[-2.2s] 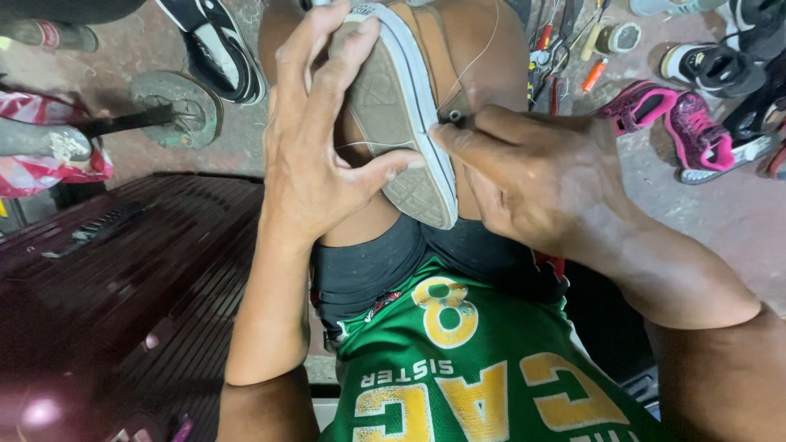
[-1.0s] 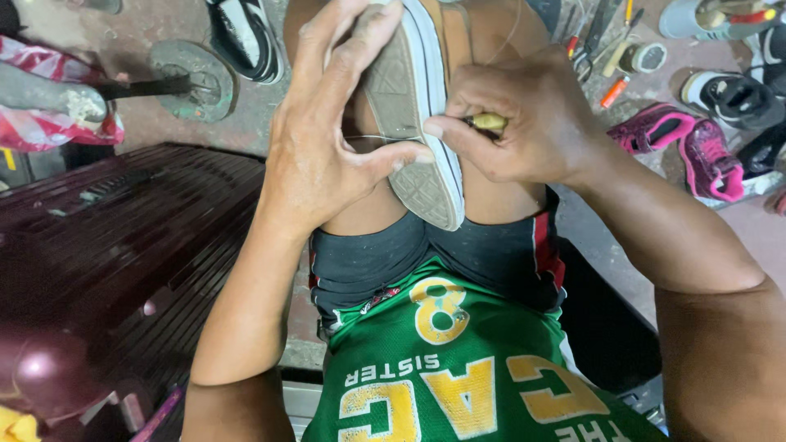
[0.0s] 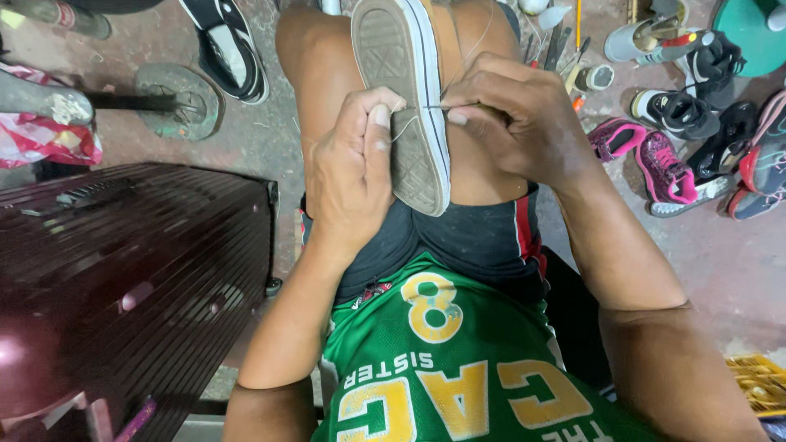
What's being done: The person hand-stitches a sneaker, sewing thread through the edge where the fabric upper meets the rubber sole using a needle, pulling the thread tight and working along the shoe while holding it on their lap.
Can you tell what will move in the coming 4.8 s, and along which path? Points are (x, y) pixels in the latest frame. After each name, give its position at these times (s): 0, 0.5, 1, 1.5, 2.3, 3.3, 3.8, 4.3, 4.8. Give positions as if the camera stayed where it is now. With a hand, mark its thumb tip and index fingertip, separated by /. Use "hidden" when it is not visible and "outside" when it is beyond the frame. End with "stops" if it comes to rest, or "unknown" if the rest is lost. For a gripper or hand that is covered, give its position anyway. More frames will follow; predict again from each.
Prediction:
tan sneaker with white rubber sole: (403, 98) (399, 100) (399, 92) (398, 76) (402, 88) (410, 90) (399, 101) (395, 104) (389, 106)
wooden-handled stitching awl: (473, 109) (448, 119) (483, 113) (532, 133) (488, 120) (495, 124) (500, 126) (474, 133) (452, 139)
white sewing thread: (403, 126) (405, 125) (402, 113) (457, 106) (443, 118) (444, 155) (431, 116) (401, 115) (337, 149)
left hand: (378, 112)/(390, 103) (394, 130)/(385, 114) (438, 138)/(396, 94) (447, 139)/(434, 92) (383, 121)/(388, 57) (452, 166)/(391, 54) (389, 155)/(361, 93) (370, 127)/(364, 116) (229, 161)/(206, 201)
right hand: (448, 115)/(454, 108) (446, 141)/(471, 123) (441, 135)/(499, 122) (485, 119)/(544, 136) (453, 132)/(466, 127) (630, 78)/(640, 43) (478, 140)/(470, 84) (404, 150)/(418, 89) (403, 154)/(415, 104)

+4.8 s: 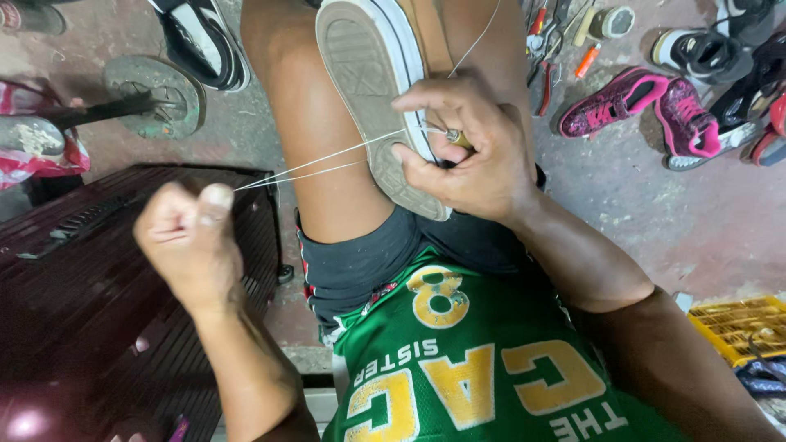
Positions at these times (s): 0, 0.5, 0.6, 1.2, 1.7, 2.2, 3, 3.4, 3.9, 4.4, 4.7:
tan sneaker with white rubber sole: (383, 104) (391, 108) (389, 109) (385, 107) (389, 108) (389, 109) (440, 97) (449, 70) (452, 58) (460, 75) (463, 115)
wooden-handled stitching awl: (456, 136) (527, 153) (504, 132) (507, 134) (509, 135) (517, 94) (534, 11) outside (580, 11) (616, 31) (637, 43)
white sewing thread: (332, 157) (379, 139) (385, 143) (365, 137) (431, 132) (440, 103) (416, 106) (385, 77) (284, 116) (299, 146) (312, 163)
left hand: (220, 178)/(203, 219) (392, 161)/(354, 127) (391, 153)/(356, 159) (296, 132)/(301, 170) (394, 139)/(362, 134) (400, 147)/(346, 159) (463, 144)/(368, 27) (342, 96)/(352, 93) (371, 148)/(337, 71) (446, 202)/(380, 92) (466, 254)/(386, 129)
right hand: (403, 153)/(412, 102) (446, 207)/(480, 52) (424, 198)/(461, 54) (412, 165)/(449, 96) (475, 145)/(479, 140) (482, 95)/(478, 118) (479, 8)/(497, 21) outside outside outside outside

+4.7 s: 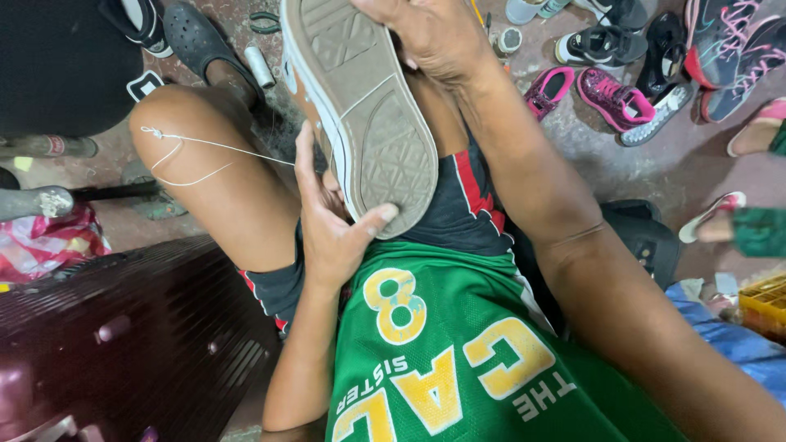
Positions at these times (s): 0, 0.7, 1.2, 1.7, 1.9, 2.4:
tan sneaker with white rubber sole: (362, 98) (370, 182) (367, 190) (355, 194) stops
wooden-handled stitching awl: (476, 12) (389, 90) (394, 122) (424, 141) (425, 141) (452, 143)
white sewing thread: (239, 150) (371, 192) (372, 199) (357, 201) (355, 205) (386, 173)
left hand: (395, 209)/(306, 125) (409, 269)/(350, 181) (433, 231)/(359, 171) (420, 230)/(320, 176) (415, 237)/(324, 179) (404, 212)/(296, 170)
right hand: (371, 2)/(360, 14) (329, 133)/(317, 97) (370, 134)/(343, 115) (400, 169)/(378, 139) (391, 164)/(388, 154) (421, 153)/(429, 155)

